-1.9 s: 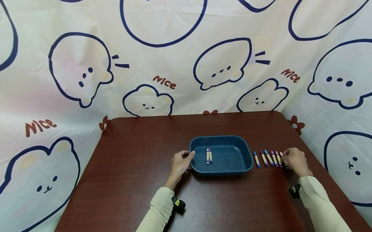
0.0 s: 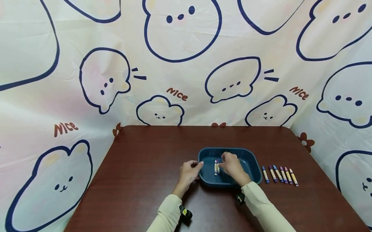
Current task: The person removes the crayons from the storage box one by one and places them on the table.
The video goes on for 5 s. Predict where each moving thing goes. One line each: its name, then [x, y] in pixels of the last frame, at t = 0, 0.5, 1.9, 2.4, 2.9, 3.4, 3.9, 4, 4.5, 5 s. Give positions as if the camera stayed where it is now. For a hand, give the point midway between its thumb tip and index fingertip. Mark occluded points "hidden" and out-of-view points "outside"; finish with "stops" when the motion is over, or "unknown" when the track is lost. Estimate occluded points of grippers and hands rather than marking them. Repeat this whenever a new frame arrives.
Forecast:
purple crayon with yellow wrapper: [218, 168] [218, 168] [218, 166] [225, 164] [240, 159] [270, 158] [294, 165] [296, 165] [299, 173] [297, 175]
right hand: [216, 162] [215, 167] [215, 168] [221, 167] [236, 160] [265, 159] [290, 166] [292, 167] [295, 174] [296, 178]

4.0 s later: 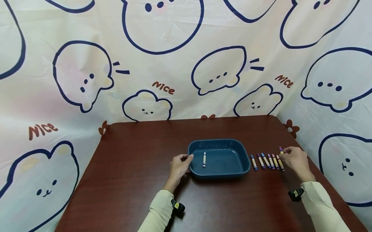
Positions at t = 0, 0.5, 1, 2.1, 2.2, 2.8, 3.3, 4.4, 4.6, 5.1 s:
purple crayon with yellow wrapper: [282, 153] [284, 160] [283, 162] [285, 164] stops
white crayon: [205, 159] [205, 159] [205, 159] [205, 159] [205, 159] [205, 158] [205, 158] [227, 148] [240, 145] [277, 147]
right hand: [279, 155] [281, 161] [282, 165] [209, 150] [206, 152] [198, 161] [201, 159] [223, 148] [235, 145] [272, 147]

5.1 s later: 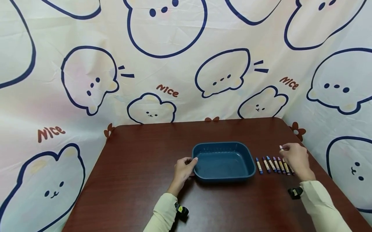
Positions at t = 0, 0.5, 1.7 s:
white crayon: [282, 150] [295, 159] hidden
right hand: [277, 150] [292, 164] [282, 157]

